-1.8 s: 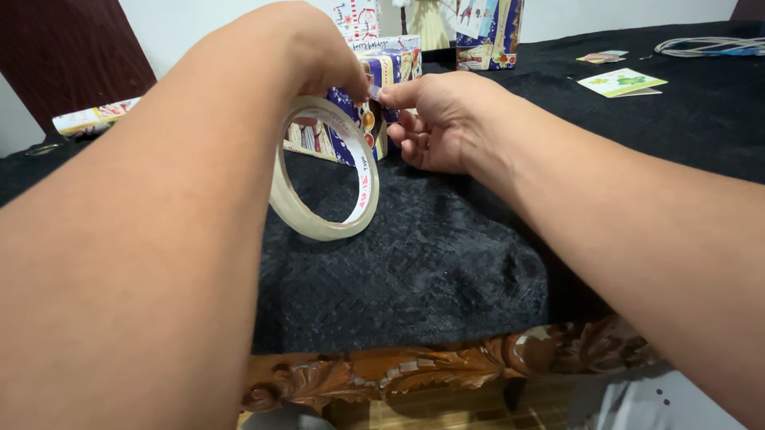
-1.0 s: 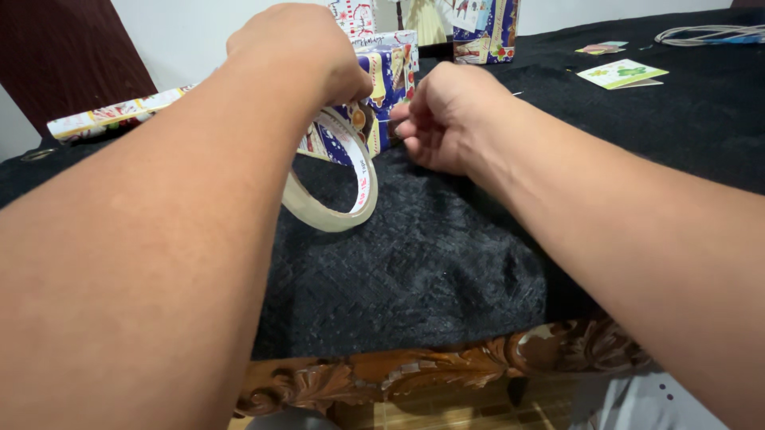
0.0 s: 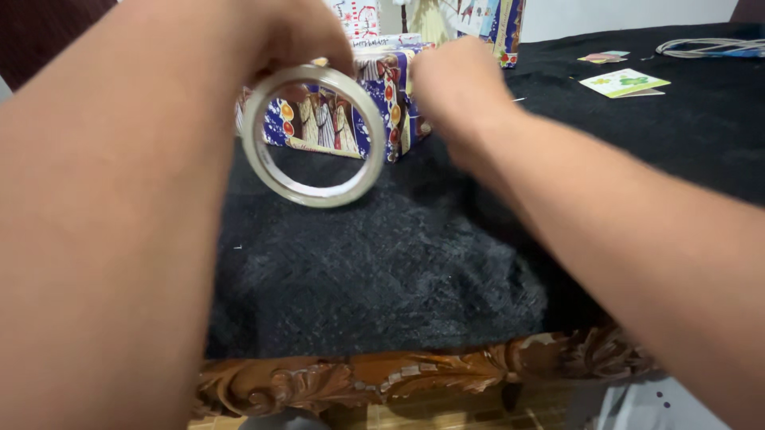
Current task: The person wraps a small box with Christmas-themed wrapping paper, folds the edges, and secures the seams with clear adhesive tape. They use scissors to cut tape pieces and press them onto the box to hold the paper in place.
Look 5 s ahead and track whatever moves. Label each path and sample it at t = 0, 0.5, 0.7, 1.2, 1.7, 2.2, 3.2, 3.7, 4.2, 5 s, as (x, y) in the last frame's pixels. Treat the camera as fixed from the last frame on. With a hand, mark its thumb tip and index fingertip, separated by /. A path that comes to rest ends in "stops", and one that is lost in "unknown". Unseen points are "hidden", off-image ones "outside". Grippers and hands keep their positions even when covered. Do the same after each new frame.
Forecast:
box in blue Christmas wrapping paper: (347, 107) (369, 65) (379, 37) (406, 40) (395, 96) (323, 117) (380, 134) (316, 223) (277, 216) (339, 237)
roll of clear adhesive tape: (313, 136) (272, 131) (253, 91) (276, 131) (247, 212) (164, 370) outside outside (56, 429) (185, 372)
left hand: (378, 85)/(354, 86) (383, 61)/(349, 54) (381, 52)/(342, 44) (372, 51)/(324, 28) (358, 105)/(291, 48) (219, 85)/(241, 142) (143, 39)/(279, 137) (172, 113)/(309, 213) (122, 91)/(197, 168) (244, 264)/(226, 117)
right hand: (423, 64)/(419, 72) outside/(423, 44) outside/(408, 44) outside/(383, 40) (458, 44)/(395, 64) (406, 64)/(355, 71) outside/(434, 65) (438, 91)/(347, 29) (397, 142)/(397, 155) (501, 159)/(461, 162)

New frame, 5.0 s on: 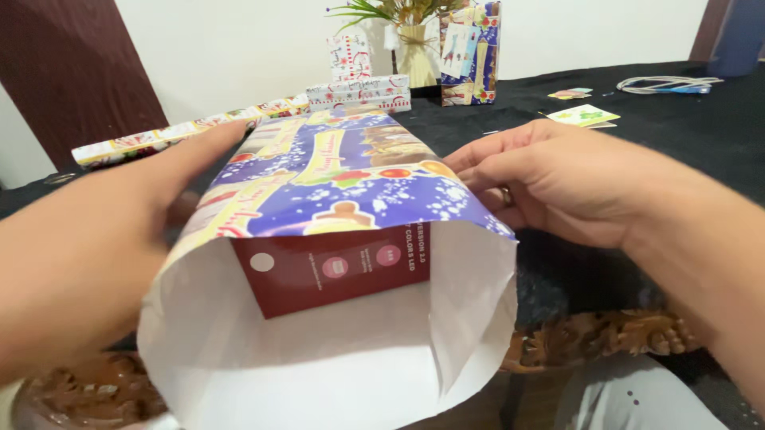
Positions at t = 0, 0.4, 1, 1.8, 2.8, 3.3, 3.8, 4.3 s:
box in blue Christmas wrapping paper: (335, 239) (400, 211) (389, 186) (348, 174) (342, 174) (341, 182) (344, 181) (347, 185)
roll of clear adhesive tape: (207, 351) (246, 336) (247, 330) (237, 296) (288, 283) (286, 243) (286, 239) (271, 241)
left hand: (256, 261)/(240, 142) (307, 242)/(282, 127) (335, 213)/(295, 111) (273, 186)/(241, 116) (340, 145)/(294, 73) (337, 127)/(335, 114) (338, 129)/(334, 113) (341, 119)/(326, 105)
right hand: (467, 172)/(437, 175) (479, 149)/(456, 155) (469, 178)/(451, 168) (409, 159)/(381, 98) (380, 151)/(361, 115) (368, 149)/(346, 123) (367, 136)/(353, 115) (359, 134)/(345, 124)

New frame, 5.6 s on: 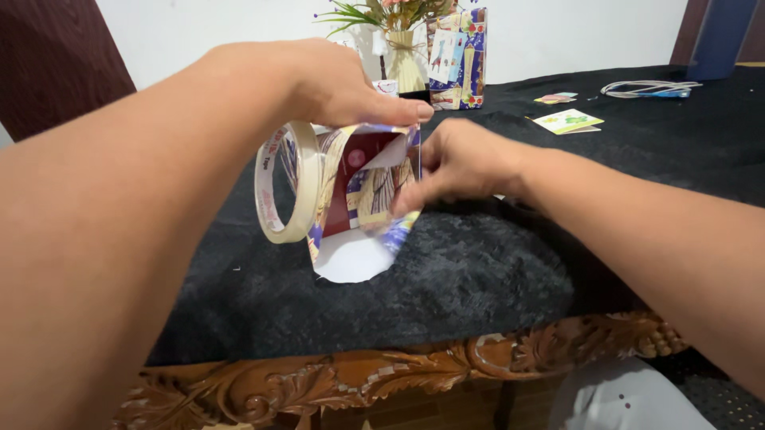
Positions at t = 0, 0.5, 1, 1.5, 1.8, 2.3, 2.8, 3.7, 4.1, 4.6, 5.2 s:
box in blue Christmas wrapping paper: (359, 189) (359, 195) (357, 190) (354, 190) (368, 186) (358, 178) (391, 170) (394, 156) stops
roll of clear adhesive tape: (288, 180) (285, 190) (282, 190) (279, 191) (305, 180) (247, 208) (289, 222) (322, 230) (280, 209) (265, 203) (258, 198)
left hand: (420, 123)/(348, 114) (423, 121)/(351, 127) (411, 119)/(358, 124) (413, 121)/(356, 127) (383, 94)/(347, 108) (310, 124)/(301, 126) (395, 178)/(357, 132) (375, 193)/(353, 137) (389, 214)/(351, 105) (385, 210)/(358, 107) (383, 213)/(358, 111)
right hand: (401, 210)/(433, 200) (393, 251)/(461, 210) (383, 282)/(386, 276) (388, 252)/(399, 269) (413, 207)/(420, 205) (450, 50)/(403, 129) (455, 91)/(453, 100) (424, 185)/(423, 167) (431, 200)/(431, 159) (454, 210)/(471, 184) (425, 240)/(443, 239)

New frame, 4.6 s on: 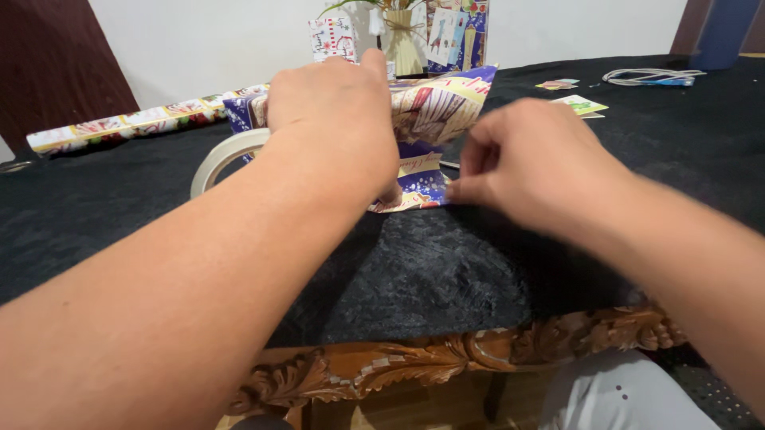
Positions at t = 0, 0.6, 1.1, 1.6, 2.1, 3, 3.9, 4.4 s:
box in blue Christmas wrapping paper: (400, 137) (399, 138) (381, 148) (370, 155) (381, 159) (367, 144) (305, 155) (350, 147)
roll of clear adhesive tape: (257, 185) (250, 180) (270, 223) (271, 219) (285, 220) (258, 197) (154, 274) (193, 236)
left hand: (384, 197)/(359, 87) (382, 200)/(358, 90) (371, 180)/(332, 135) (369, 134)/(365, 113) (353, 134)/(359, 123) (369, 109)/(343, 117) (194, 50)/(208, 140) (312, 156)/(283, 78)
right hand: (456, 199)/(474, 173) (428, 229)/(445, 229) (469, 57)/(426, 154) (405, 79)/(408, 114) (412, 104)/(417, 121) (393, 168)/(405, 152) (371, 191)/(336, 158) (365, 273)/(349, 211)

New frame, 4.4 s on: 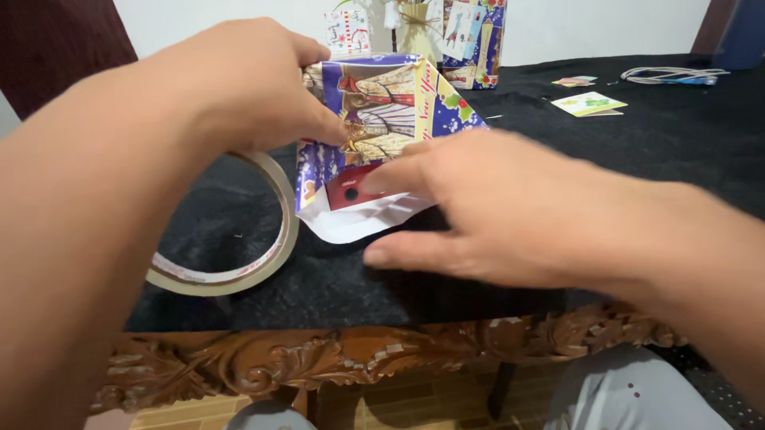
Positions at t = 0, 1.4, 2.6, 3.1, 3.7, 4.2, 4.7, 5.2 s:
box in blue Christmas wrapping paper: (373, 137) (367, 147) (360, 151) (366, 141) (369, 134) (383, 139) stops
roll of clear adhesive tape: (218, 221) (220, 219) (209, 236) (219, 194) (235, 188) (264, 168) (295, 191) (298, 194)
left hand: (336, 145)/(308, 67) (307, 154)/(244, 124) (309, 170)/(266, 154) (302, 106)/(268, 87) (299, 97)/(279, 69) (351, 154)/(323, 91) (373, 162)/(338, 91) (383, 157)/(342, 87)
right hand: (388, 261)/(372, 200) (350, 139)/(330, 63) (325, 141)/(331, 70) (330, 107)/(331, 62) (405, 83)/(399, 52) (414, 138)/(442, 115) (455, 135)/(478, 129) (425, 140)/(447, 113)

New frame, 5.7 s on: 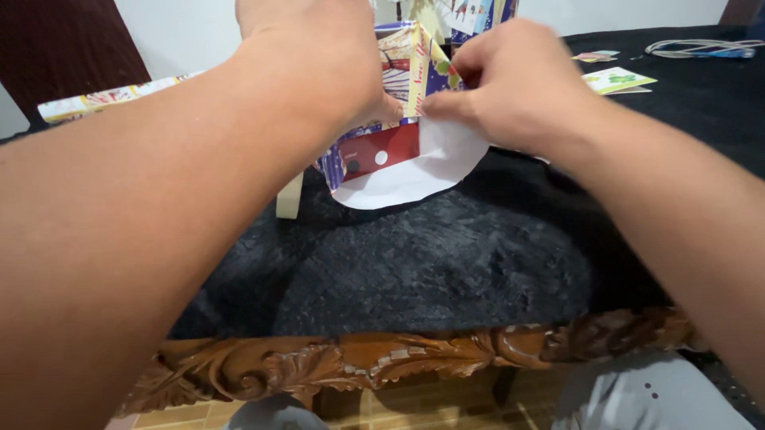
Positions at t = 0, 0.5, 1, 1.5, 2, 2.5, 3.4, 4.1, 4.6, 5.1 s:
box in blue Christmas wrapping paper: (385, 112) (387, 111) (386, 112) (387, 110) (386, 109) (386, 111) (385, 109) (369, 113) (347, 138) (347, 138)
roll of clear adhesive tape: (290, 185) (294, 187) (297, 195) (293, 195) (294, 194) (292, 195) (292, 198) (276, 144) (446, 206) (505, 185)
left hand: (391, 122)/(343, 45) (392, 123)/(346, 54) (395, 123)/(349, 59) (389, 126)/(346, 64) (391, 126)/(347, 57) (393, 125)/(346, 65) (388, 125)/(343, 66) outside outside outside
right hand: (428, 112)/(454, 90) (436, 113)/(462, 92) (423, 113)/(454, 92) (443, 108)/(464, 94) (426, 118)/(461, 93) (459, 129)/(483, 136) (400, 44)/(430, 58) (415, 123)/(458, 106) (464, 98)/(372, 49) (438, 132)/(380, 122)

